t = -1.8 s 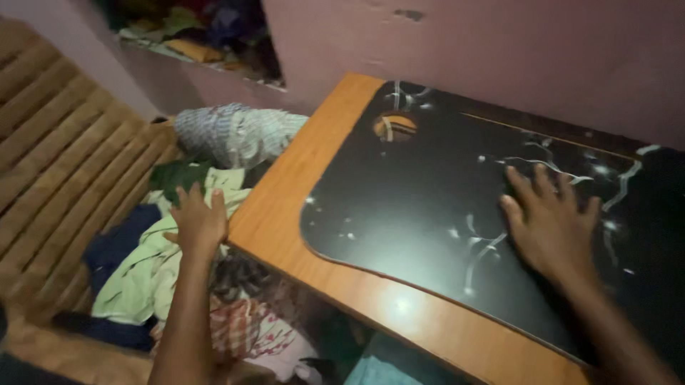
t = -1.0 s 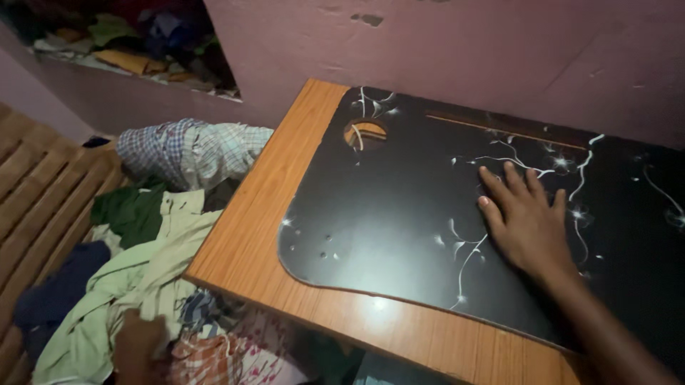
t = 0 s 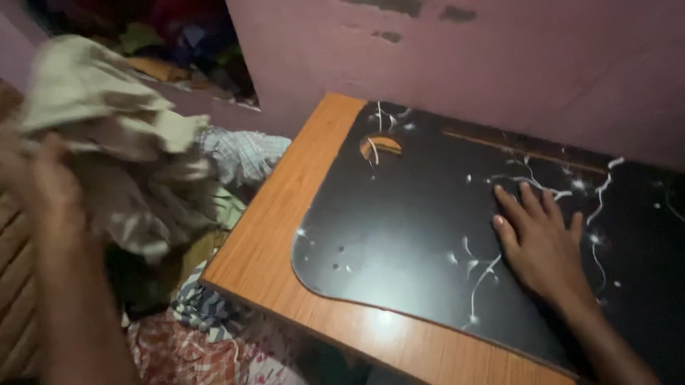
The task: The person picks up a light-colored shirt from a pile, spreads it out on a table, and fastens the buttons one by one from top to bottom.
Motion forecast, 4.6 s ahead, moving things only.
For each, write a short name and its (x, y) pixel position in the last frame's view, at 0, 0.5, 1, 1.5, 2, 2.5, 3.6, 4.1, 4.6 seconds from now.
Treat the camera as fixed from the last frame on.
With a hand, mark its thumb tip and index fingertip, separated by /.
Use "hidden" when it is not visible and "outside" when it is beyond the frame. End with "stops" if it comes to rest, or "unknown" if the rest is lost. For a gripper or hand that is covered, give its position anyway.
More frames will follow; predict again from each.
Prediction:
cream patterned button-up shirt: (120, 144) (156, 160) (388, 188) (376, 189) (368, 190) (486, 199) (462, 226) (553, 221) (512, 257)
left hand: (36, 125)/(37, 115) (104, 90)/(102, 78) (536, 294)/(534, 255) (499, 294)/(503, 269) (504, 317)/(515, 289) (351, 245)/(337, 205) (326, 191)/(300, 184) (345, 101)/(329, 66) (451, 248)/(444, 211)
right hand: (497, 221)/(503, 190) (500, 221)/(504, 189) (574, 203)/(539, 191) (445, 246)/(471, 175) (451, 214)/(419, 192) outside (606, 235)/(612, 233) outside (569, 288)/(575, 239)

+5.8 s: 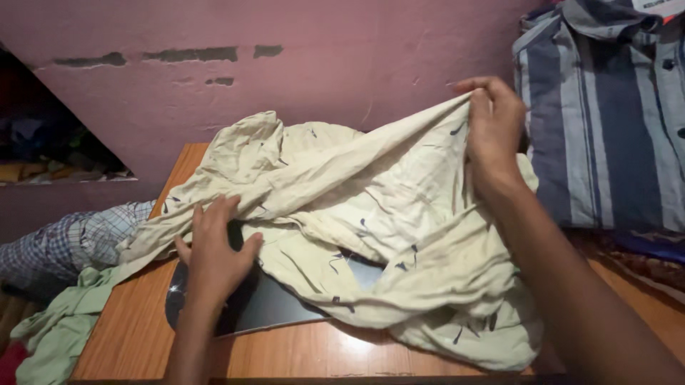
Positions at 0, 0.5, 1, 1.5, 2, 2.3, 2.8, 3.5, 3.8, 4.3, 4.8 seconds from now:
cream patterned button-up shirt: (359, 219) (363, 220) (349, 242) (365, 190) (360, 186) (356, 176) (348, 225) (347, 266) (357, 238) (348, 168) (354, 198)
left hand: (261, 237)/(239, 201) (236, 225)/(223, 205) (190, 225)/(196, 216) (234, 160)/(196, 128) (301, 219)/(286, 184) (298, 213)/(283, 191) (230, 148)/(226, 153) (287, 210)/(303, 194) (248, 145)/(242, 131) (311, 114)/(255, 51) (351, 197)/(340, 167)
right hand: (468, 99)/(456, 93) (363, 321)/(357, 281) outside/(439, 383) (455, 147)/(456, 106) (383, 231)/(374, 205) (349, 218)/(344, 190) (361, 284)/(354, 283) (418, 258)/(406, 222) (434, 165)/(434, 155) (442, 28)/outside (458, 188)/(467, 147)

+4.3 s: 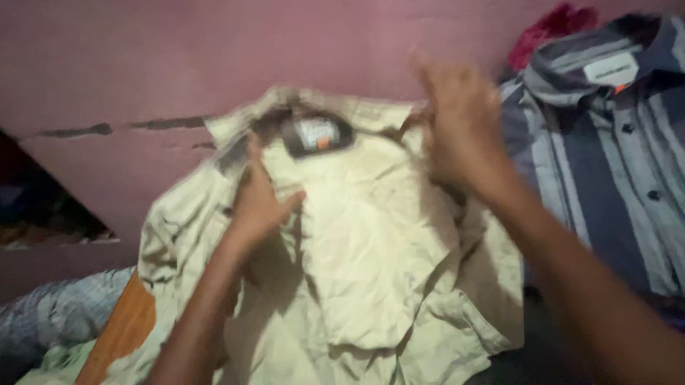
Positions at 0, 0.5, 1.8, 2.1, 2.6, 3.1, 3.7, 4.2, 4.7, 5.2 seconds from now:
cream patterned button-up shirt: (337, 246) (344, 272) (294, 285) (285, 286) (289, 287) (300, 295) (303, 308) (299, 283) (303, 281) (292, 268)
left hand: (301, 192)/(250, 135) (341, 268)/(331, 237) (367, 319)/(366, 283) (319, 287)/(320, 267) (429, 326)/(419, 291) (413, 300)/(407, 294) (451, 383)/(453, 376) (409, 308)/(386, 267) (381, 265)/(368, 255) (295, 262)/(303, 252)
right hand: (421, 122)/(417, 79) (446, 264)/(452, 224) (449, 201)/(466, 167) (430, 267)/(433, 208) (445, 243)/(429, 209) (519, 113)/(511, 91) (424, 282)/(386, 279) (404, 255)/(404, 228) (429, 221)/(441, 196) (447, 173)/(438, 182)

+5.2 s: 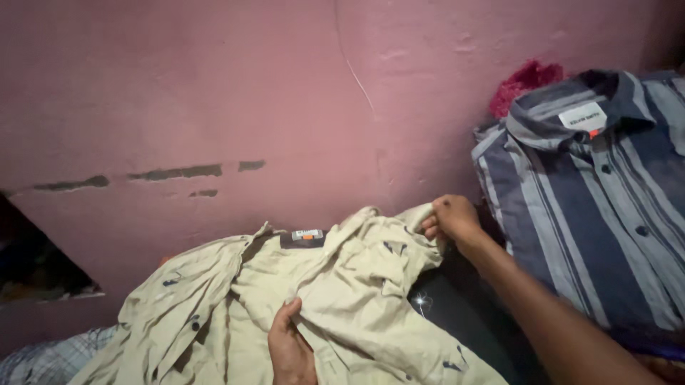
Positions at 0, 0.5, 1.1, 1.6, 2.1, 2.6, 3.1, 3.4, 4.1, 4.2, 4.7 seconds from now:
cream patterned button-up shirt: (289, 310) (296, 310) (290, 341) (304, 366) (301, 335) (302, 295) (316, 290) (309, 298) (308, 307) stops
left hand: (292, 304)/(299, 292) (289, 308)/(300, 292) (344, 313)/(351, 300) outside/(394, 359) (268, 318)/(255, 298) (256, 286)/(233, 271) (242, 245)/(237, 246) (239, 250)/(240, 247) (248, 254)/(241, 248) (245, 249)/(239, 244) (236, 236)/(226, 236)
right hand: (436, 205)/(428, 213) (422, 181)/(427, 168) (375, 292)/(366, 266) (432, 341)/(423, 324) (407, 301)/(405, 294) (367, 222)/(370, 208) (376, 233)/(380, 230) (381, 234)/(380, 223) (387, 226)/(383, 223) (391, 232)/(384, 226) (375, 232)/(380, 224)

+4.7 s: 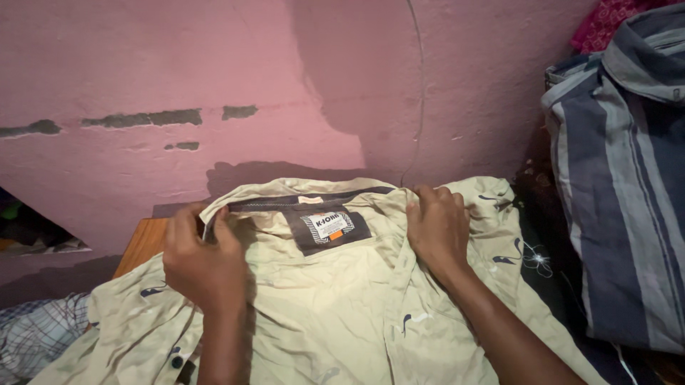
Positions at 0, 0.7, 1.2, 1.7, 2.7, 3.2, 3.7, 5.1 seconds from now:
cream patterned button-up shirt: (321, 299) (327, 271) (320, 282) (317, 283) (334, 269) (341, 341) outside outside
left hand: (223, 210)/(207, 211) (199, 212)/(189, 225) (201, 215)/(193, 223) (202, 215)/(195, 218) (333, 234)/(328, 223) (332, 261)/(320, 233) outside outside
right hand: (411, 202)/(416, 189) (403, 207)/(410, 190) (396, 203)/(415, 201) (398, 207)/(398, 188) (345, 249)/(338, 209) (345, 260)/(332, 242) outside/(343, 367) (299, 315)/(298, 297)

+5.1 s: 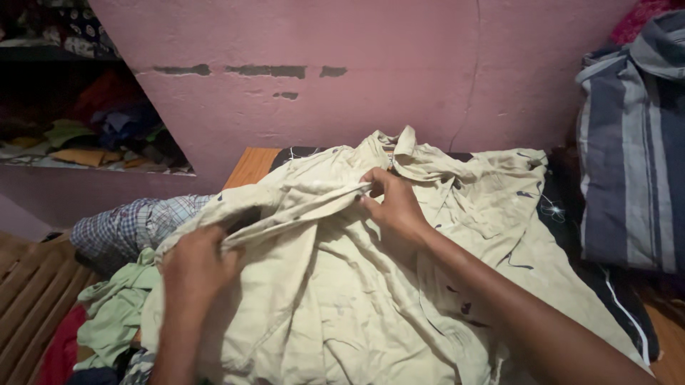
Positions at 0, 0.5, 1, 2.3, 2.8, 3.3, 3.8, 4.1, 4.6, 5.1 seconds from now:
cream patterned button-up shirt: (364, 267) (372, 265) (397, 252) (390, 217) (392, 214) (382, 216) (381, 216) (388, 212) (386, 208) (385, 222)
left hand: (235, 252)/(224, 239) (283, 286)/(268, 278) (358, 247)/(362, 241) (346, 196)/(349, 183) (376, 192)/(357, 172) (331, 158)/(332, 162) (323, 161)/(321, 155) (358, 176)/(349, 151) (373, 196)/(368, 184) (375, 201)/(370, 194)
right hand: (361, 199)/(363, 187) (339, 220)/(328, 191) (360, 244)/(344, 236) (440, 197)/(448, 168) (434, 197)/(440, 170) (434, 191)/(441, 179) (456, 187)/(446, 177) (444, 182)/(452, 167) (457, 180)/(450, 167) (428, 228)/(422, 224)

